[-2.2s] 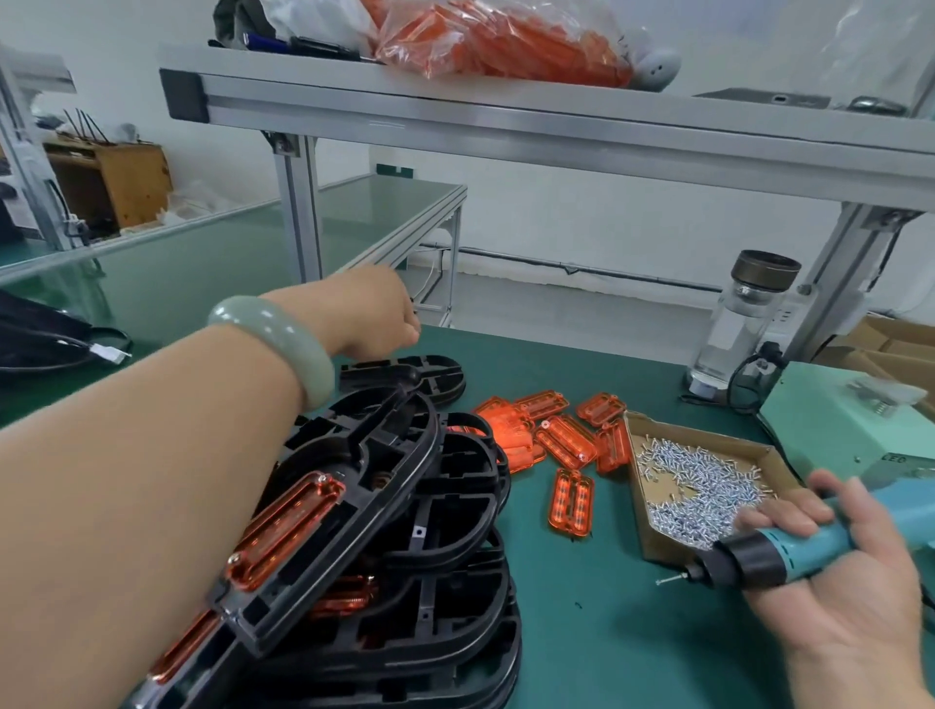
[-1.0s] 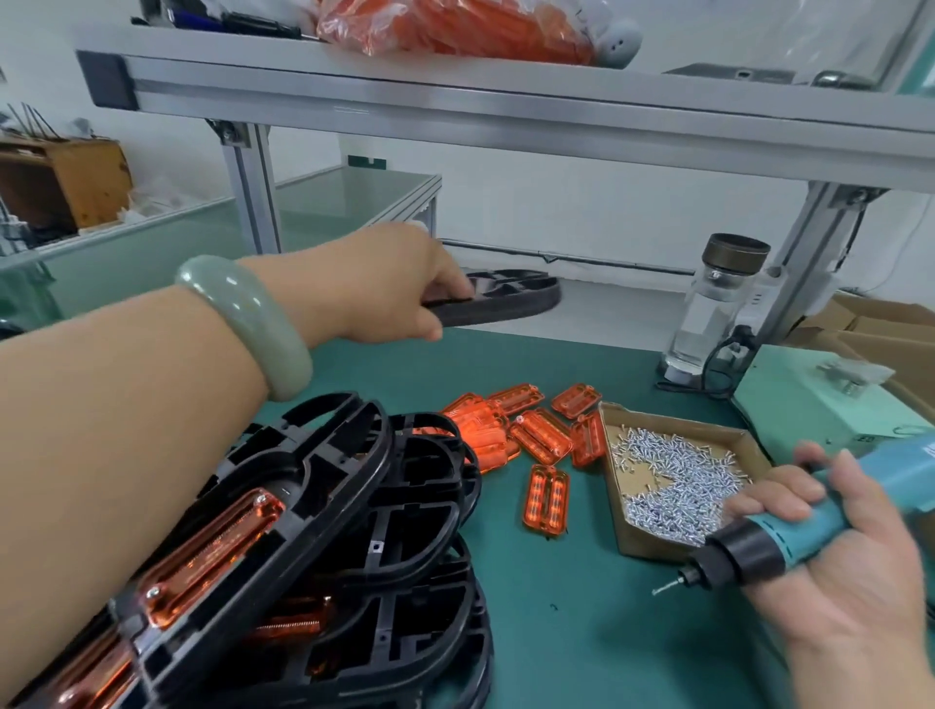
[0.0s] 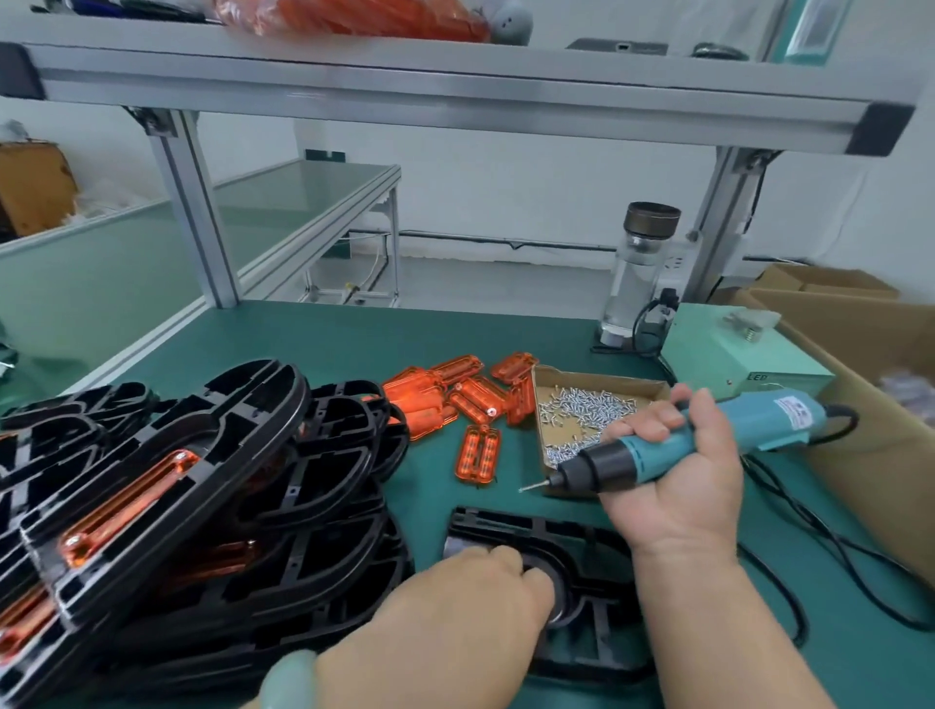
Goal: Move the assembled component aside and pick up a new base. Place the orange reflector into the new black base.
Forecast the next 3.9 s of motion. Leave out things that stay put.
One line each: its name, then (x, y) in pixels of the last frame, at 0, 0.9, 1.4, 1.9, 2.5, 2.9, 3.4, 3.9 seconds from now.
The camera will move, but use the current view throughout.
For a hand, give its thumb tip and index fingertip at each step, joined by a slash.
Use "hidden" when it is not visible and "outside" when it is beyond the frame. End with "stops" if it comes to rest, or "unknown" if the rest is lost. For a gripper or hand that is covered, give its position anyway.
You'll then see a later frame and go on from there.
teal electric screwdriver: (687, 443) (693, 434) (694, 432) (689, 405) (696, 406) (688, 409) (702, 424) (701, 425)
black plastic base: (552, 592) (569, 605) stops
orange reflector: (478, 455) (519, 448) (557, 441) (597, 454) (596, 455) (568, 460) (522, 593) (509, 581)
left hand: (485, 596)/(521, 585) (485, 445)/(481, 436) (562, 478)/(578, 409) (594, 488)/(600, 382) (594, 483)/(601, 411) (562, 490)/(567, 454) (497, 554)/(526, 536) (480, 554)/(507, 540)
right hand: (695, 384)/(684, 392) (656, 383)/(664, 400) (648, 379)/(657, 398) (623, 385)/(624, 382) (622, 390)/(626, 376) (621, 385)/(630, 384) (652, 377)/(666, 388) (651, 378)/(662, 390)

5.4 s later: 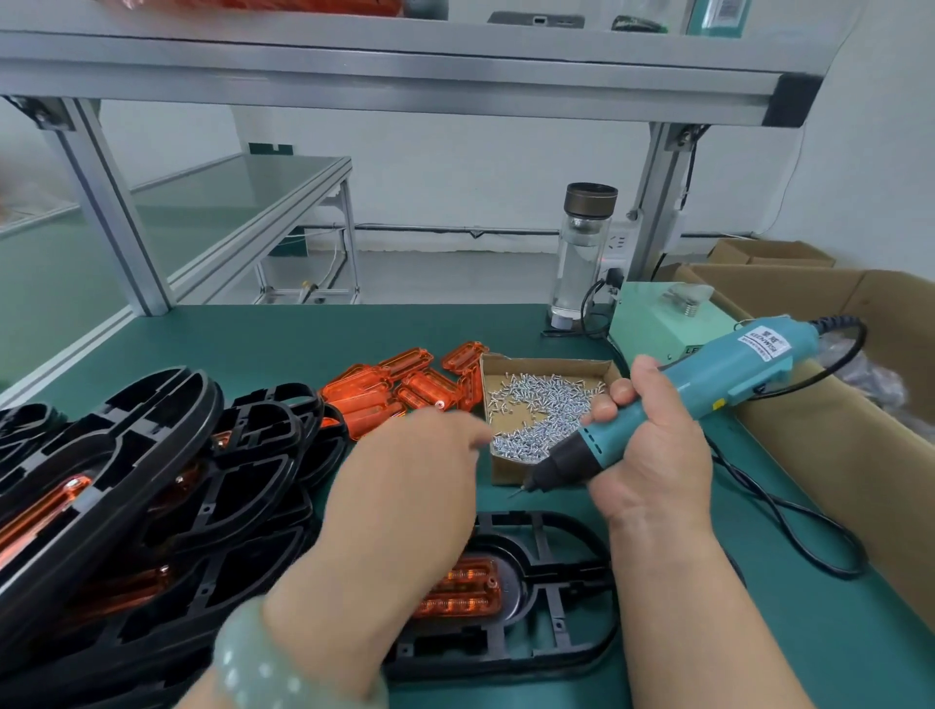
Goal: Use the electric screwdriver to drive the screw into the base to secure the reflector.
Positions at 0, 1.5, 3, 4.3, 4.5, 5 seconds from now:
teal electric screwdriver: (675, 398) (660, 419) (671, 410) (687, 401) (677, 386) (659, 384)
small silver screw: hidden hidden (480, 469) (503, 496) (508, 526) (510, 548)
left hand: (447, 435)/(481, 408) (445, 451)/(456, 441) (468, 465)/(486, 465) (475, 512)/(491, 505) (448, 567)/(449, 584) (450, 557)/(477, 546)
right hand: (629, 354)/(640, 366) (642, 358)/(644, 380) (656, 354)/(652, 370) (656, 350)/(661, 368) (627, 350)/(639, 367) (596, 355)/(609, 366)

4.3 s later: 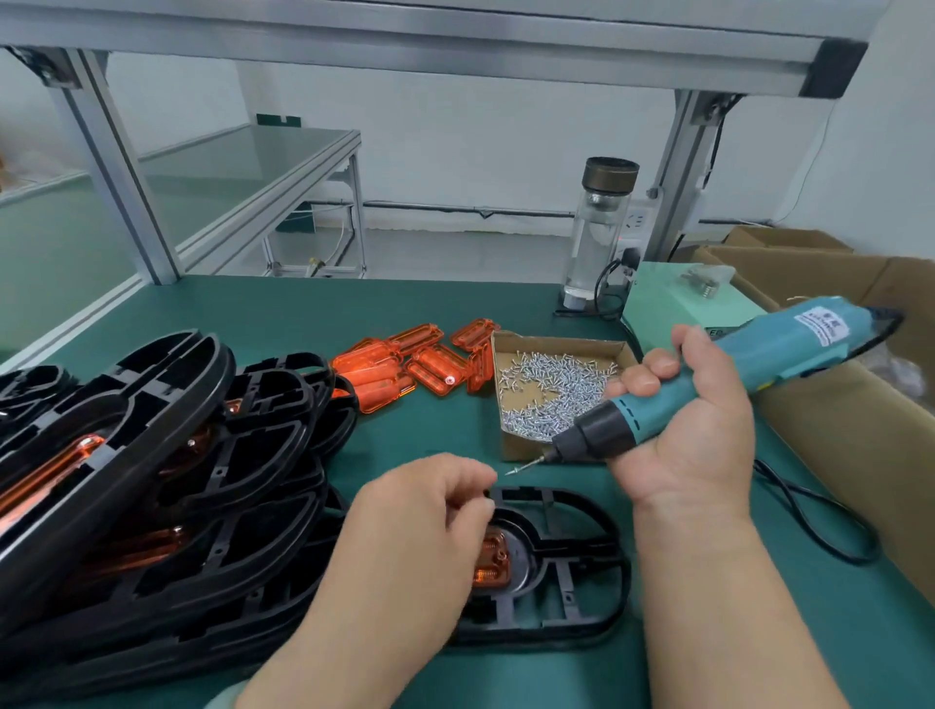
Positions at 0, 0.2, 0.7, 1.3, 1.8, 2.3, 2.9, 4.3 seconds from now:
teal electric screwdriver: (709, 380) (698, 364) (680, 362) (655, 349) (653, 342) (654, 338) (633, 343) (720, 335)
small silver screw: (514, 471) (519, 500) (521, 522) (519, 534) hidden hidden hidden hidden
left hand: (488, 485)/(504, 478) (458, 539)/(459, 555) (459, 529)/(486, 519) (460, 525)/(490, 510) (462, 521)/(492, 509) (462, 518)/(490, 508) (466, 520)/(489, 507) (486, 488)/(486, 487)
right hand: (678, 327)/(683, 345) (648, 326)/(660, 344) (615, 330)/(628, 342) (575, 346)/(581, 344) (568, 349)/(572, 343) (565, 350)/(570, 342) (540, 363)/(558, 373) (630, 329)/(637, 325)

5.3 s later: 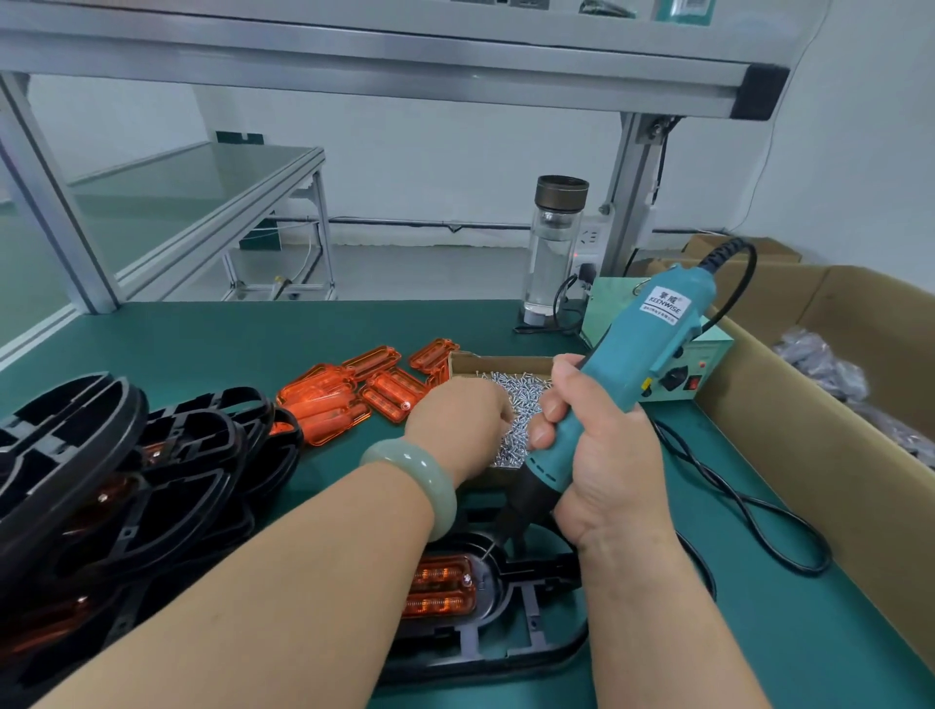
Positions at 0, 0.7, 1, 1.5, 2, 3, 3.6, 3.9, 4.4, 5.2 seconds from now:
teal electric screwdriver: (614, 387) (619, 394) (621, 396) (640, 401) (636, 421) (649, 411) (666, 399) (620, 415) (567, 406) (513, 393)
small silver screw: hidden hidden hidden hidden hidden (438, 486) (432, 495) (410, 550) (379, 588) hidden
left hand: (495, 415)/(504, 429) (493, 367)/(506, 377) (470, 351)/(478, 357) (409, 476)/(414, 455) (429, 485)/(447, 479) (429, 478)/(442, 486) (443, 582)/(456, 557) (478, 625)/(470, 558) outside/(440, 698) outside/(445, 684)
right hand: (546, 364)/(557, 365) (562, 358)/(574, 367) (565, 356)/(577, 367) (607, 353)/(613, 364) (634, 360)/(629, 368) (619, 356)/(620, 365) (617, 345)/(626, 363) (558, 370)/(570, 383) (486, 389)/(497, 384) (427, 395)/(434, 389)

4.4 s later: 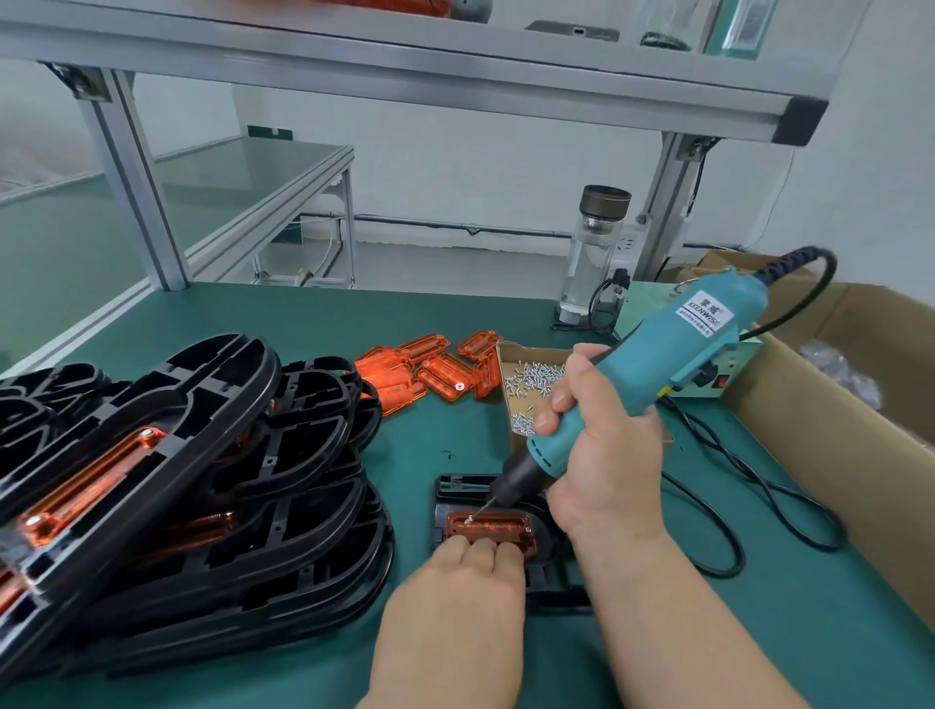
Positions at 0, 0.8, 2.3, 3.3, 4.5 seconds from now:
teal electric screwdriver: (636, 377) (593, 363) (523, 350) (677, 370) (630, 353)
left hand: (498, 689)/(508, 623) (508, 685)/(511, 612) (497, 690)/(507, 621) (524, 558)/(533, 512) (516, 556)/(532, 509)
right hand: (566, 360)/(573, 358) (517, 362)/(523, 357) (444, 384)/(461, 385) (596, 367)/(606, 366) (550, 378)/(554, 364)

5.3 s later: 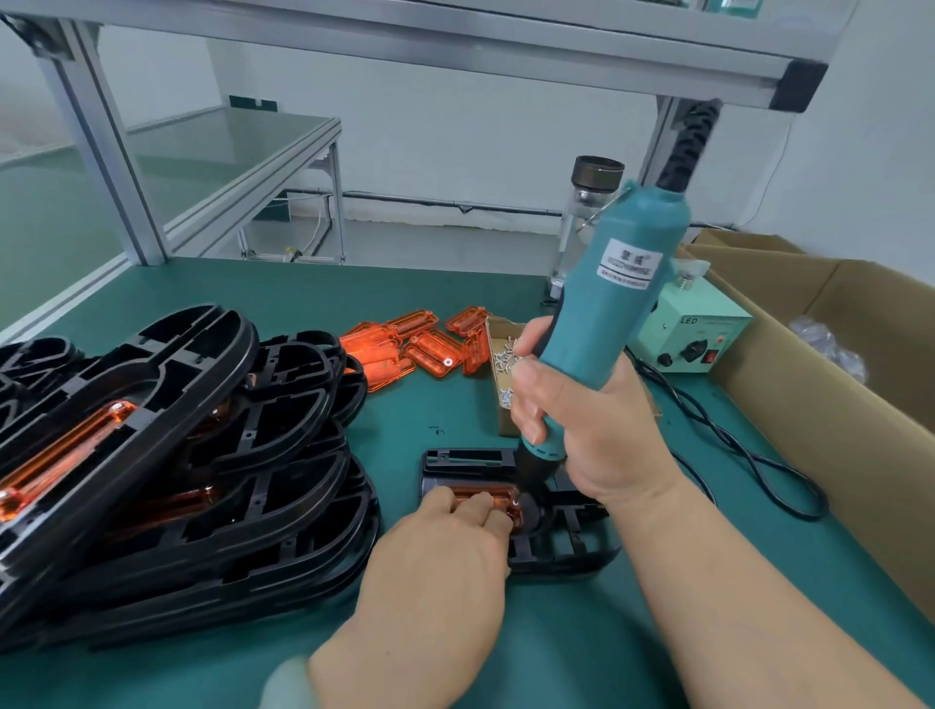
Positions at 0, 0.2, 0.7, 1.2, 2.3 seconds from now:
teal electric screwdriver: (599, 325) (604, 325) (611, 326) (576, 308) (774, 521)
right hand: (511, 365)/(518, 352) (516, 359)/(526, 348) (523, 347)/(529, 333) (507, 329)/(509, 318) (741, 539)/(770, 524)

